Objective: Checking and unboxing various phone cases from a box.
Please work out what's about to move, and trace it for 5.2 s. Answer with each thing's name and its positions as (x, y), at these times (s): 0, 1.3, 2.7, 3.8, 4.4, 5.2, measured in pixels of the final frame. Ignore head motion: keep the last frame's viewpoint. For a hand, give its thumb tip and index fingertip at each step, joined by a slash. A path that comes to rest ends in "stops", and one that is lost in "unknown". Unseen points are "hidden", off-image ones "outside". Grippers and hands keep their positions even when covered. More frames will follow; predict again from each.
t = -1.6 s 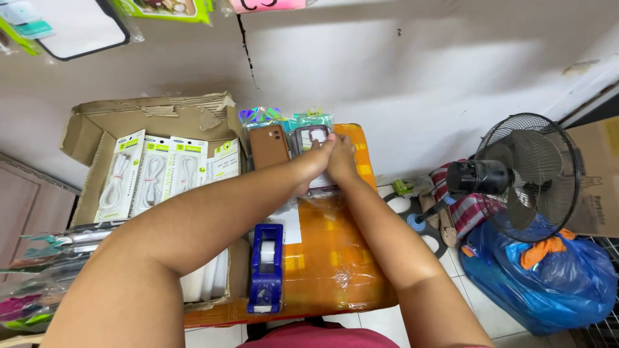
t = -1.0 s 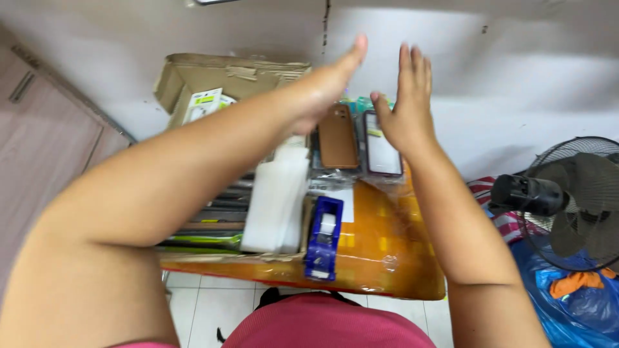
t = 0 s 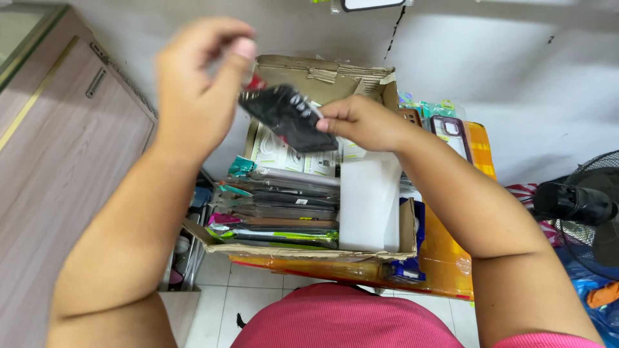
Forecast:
black phone case: (288, 118) (290, 115) (304, 118) (319, 113) (325, 108) (315, 99)
clear plastic sleeve with pink hang tab: (276, 106) (270, 96) (290, 100) (314, 106) (319, 91) (311, 84)
white foam insert: hidden (293, 115) (304, 120) (319, 114) (325, 111) (362, 150)
left hand: (252, 49)/(250, 41) (312, 148)/(324, 98) (281, 88)/(329, 88) (289, 95)/(323, 93) (307, 103)/(323, 85) (312, 119)/(316, 84)
right hand: (319, 135)/(311, 133) (336, 153)/(346, 144) (349, 180)/(350, 168) (329, 183)/(329, 174) (323, 146)/(351, 50) (362, 167)/(381, 106)

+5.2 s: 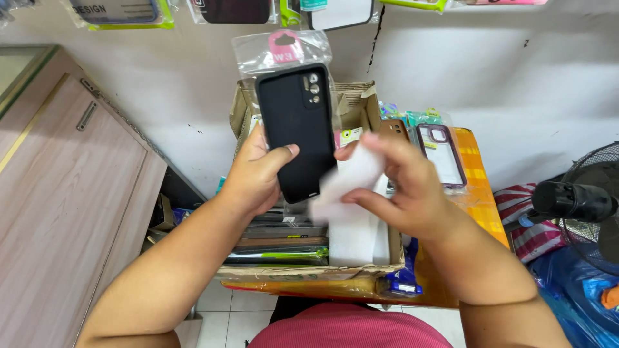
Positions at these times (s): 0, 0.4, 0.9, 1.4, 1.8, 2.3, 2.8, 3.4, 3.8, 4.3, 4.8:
black phone case: (298, 131) (289, 123) (296, 150) (418, 142) (455, 140) (440, 148) stops
clear plastic sleeve with pink hang tab: (293, 118) (282, 108) (292, 134) (419, 134) (456, 143) (442, 154) stops
white foam insert: (348, 182) (356, 213) (350, 220) stops
transparent phone case with white card: hidden hidden hidden hidden hidden hidden hidden (284, 189) (273, 151) (271, 97) (267, 108)
clear plastic sleeve with teal header: hidden hidden hidden hidden hidden hidden hidden (279, 188) (264, 142) (267, 86) (258, 86)
left hand: (297, 151)/(299, 117) (291, 146)/(286, 107) (291, 171)/(294, 127) (407, 137)/(406, 118) (466, 110)/(452, 121) (457, 116)/(432, 132) (414, 57)/(406, 86) (265, 195)/(268, 184) (253, 123)/(240, 86) (293, 125)/(276, 73) (283, 146)/(298, 88)
right hand: (349, 201)/(362, 141) (353, 210)/(364, 166) (378, 168)/(373, 139) (429, 160)/(442, 138) (459, 146)/(460, 134) (445, 153)/(462, 133) (430, 106)/(432, 89) (304, 196)/(295, 182) (297, 162)/(285, 151) (317, 163)/(305, 128) (309, 184)/(322, 162)

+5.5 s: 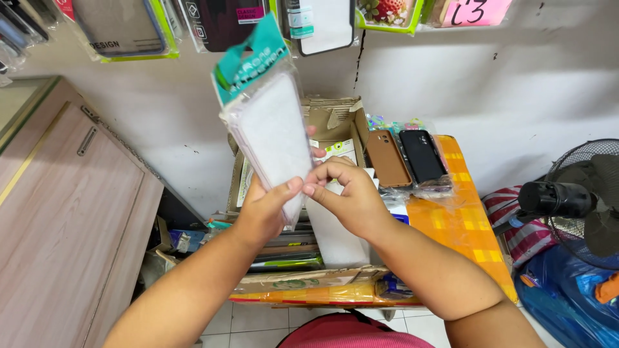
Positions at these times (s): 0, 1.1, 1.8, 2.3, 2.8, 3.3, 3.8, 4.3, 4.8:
transparent phone case with white card: (276, 143) (260, 136) (272, 151) (297, 201) (400, 190) (298, 146) (315, 158) (300, 148) (265, 136)
clear plastic sleeve with teal header: (269, 124) (251, 126) (262, 141) (258, 135) (258, 135) (300, 135) (318, 146) (298, 131) (260, 117)
white foam insert: (276, 143) (260, 136) (272, 151) (297, 200) (402, 191) (298, 146) (315, 158) (329, 186) (358, 177)
left hand: (293, 178)/(303, 130) (233, 134)/(283, 113) (230, 139)/(300, 129) (214, 129)/(247, 100) (215, 121)/(241, 92) (264, 155)/(332, 135) (293, 155)/(340, 155) (269, 147)/(321, 129) (228, 138)/(287, 103)
right hand: (306, 191)/(311, 187) (313, 201)/(313, 188) (314, 212)/(314, 199) (344, 269)/(344, 256) (454, 284)/(470, 271) (316, 204)/(324, 156) (309, 190)/(334, 95) (333, 176)/(349, 161) (361, 176)/(367, 122)

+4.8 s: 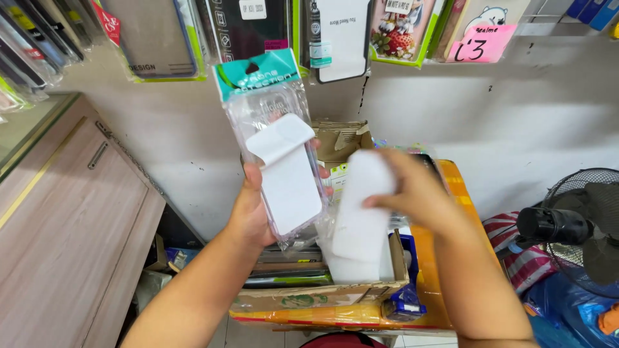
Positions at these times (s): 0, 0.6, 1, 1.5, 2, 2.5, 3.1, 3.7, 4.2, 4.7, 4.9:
transparent phone case with white card: (280, 164) (329, 190) (344, 189) (468, 165) (435, 191) stops
clear plastic sleeve with teal header: (277, 147) (331, 176) (348, 177) (468, 155) (435, 185) stops
white foam insert: (364, 205) (351, 257) stops
dark-rimmed metal phone case: hidden hidden hidden hidden hidden hidden hidden (291, 169) (308, 141) (286, 147) (291, 154)
clear plastic sleeve with holographic header: hidden hidden hidden hidden hidden hidden hidden (292, 150) (297, 125) (266, 126) (273, 135)
white foam insert: hidden hidden hidden hidden hidden hidden hidden hidden (312, 141) (286, 147) (291, 154)
left hand: (248, 166)/(300, 135) (323, 219)/(343, 187) (344, 226)/(373, 189) (458, 153)/(444, 137) (448, 165)/(437, 179) (455, 147)/(451, 148) (281, 256)/(275, 251) (283, 183)/(252, 139) (328, 196)/(303, 137) (305, 194)/(291, 136) (315, 178)/(306, 142)
right hand: (367, 204)/(373, 154) (328, 186)/(380, 81) (407, 161)/(434, 96) (476, 160)/(479, 155) (437, 188)/(446, 187) (430, 157)/(430, 150) (303, 249)/(290, 238) (319, 169)/(306, 161) (336, 177)/(330, 142) (329, 200)/(345, 175) (327, 193)/(339, 180)

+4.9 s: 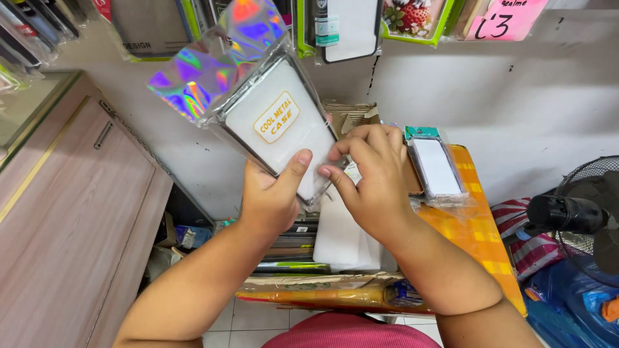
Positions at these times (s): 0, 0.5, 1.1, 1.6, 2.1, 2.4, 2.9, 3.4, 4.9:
dark-rimmed metal phone case: (283, 128) (261, 120) (272, 139) (301, 192) (390, 159) (326, 155) (341, 170) (330, 150) (487, 130)
clear plastic sleeve with holographic header: (263, 106) (244, 105) (260, 125) (251, 122) (312, 146) (318, 169) (335, 174) (330, 163) (480, 139)
white foam insert: (283, 128) (260, 122) (271, 139) (300, 193) (389, 160) (326, 156) (342, 171) (487, 189) (401, 240)
left hand: (308, 153)/(299, 114) (276, 133)/(277, 103) (224, 122)/(280, 98) (209, 118)/(276, 102) (280, 126)/(325, 118) (310, 159)/(358, 158) (313, 176)/(356, 182) (284, 155)/(347, 148) (475, 119)/(467, 127)
right hand: (321, 169)/(335, 155) (328, 205)/(331, 196) (324, 196)/(317, 181) (354, 261)/(357, 239) (414, 249)/(428, 241) (334, 251)/(334, 222) (339, 190)/(373, 129) (549, 183)/(584, 170) (474, 132)/(475, 128)

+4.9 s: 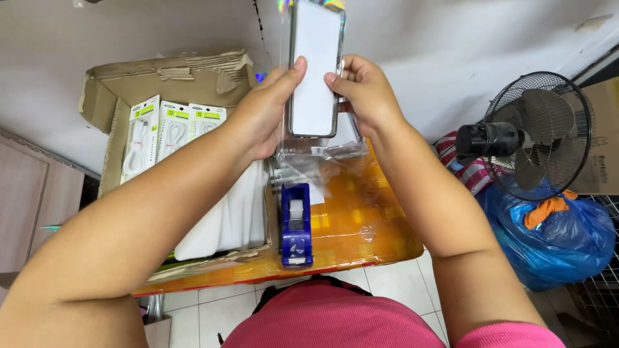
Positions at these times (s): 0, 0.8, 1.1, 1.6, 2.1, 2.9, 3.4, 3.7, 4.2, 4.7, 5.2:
dark-rimmed metal phone case: (315, 70) (286, 111) (265, 132) stops
clear plastic sleeve with holographic header: (311, 82) (286, 114) (258, 129) stops
phone case in orange-header package: hidden hidden hidden (160, 220) (174, 196) (25, 183) (20, 225) (46, 223) (57, 210) (74, 200) (96, 202)
left hand: (299, 57)/(316, 66) (175, 43)/(219, 61) (157, 215)/(164, 190) (142, 219)/(147, 215) (110, 209)/(105, 198) (128, 265)/(128, 204) (36, 295)/(97, 206) (97, 285)/(134, 230) (93, 269)/(131, 217) (80, 253)/(140, 207) (36, 255)/(161, 212)
right hand: (327, 70)/(330, 65) (282, 96)/(302, 68) (192, 170)/(191, 164) (181, 216)/(177, 209) (163, 213)/(160, 197) (116, 269)/(84, 218) (134, 265)/(131, 238) (134, 265)/(134, 247) (142, 265)/(134, 253) (139, 266)/(127, 255) (136, 264)/(120, 246)

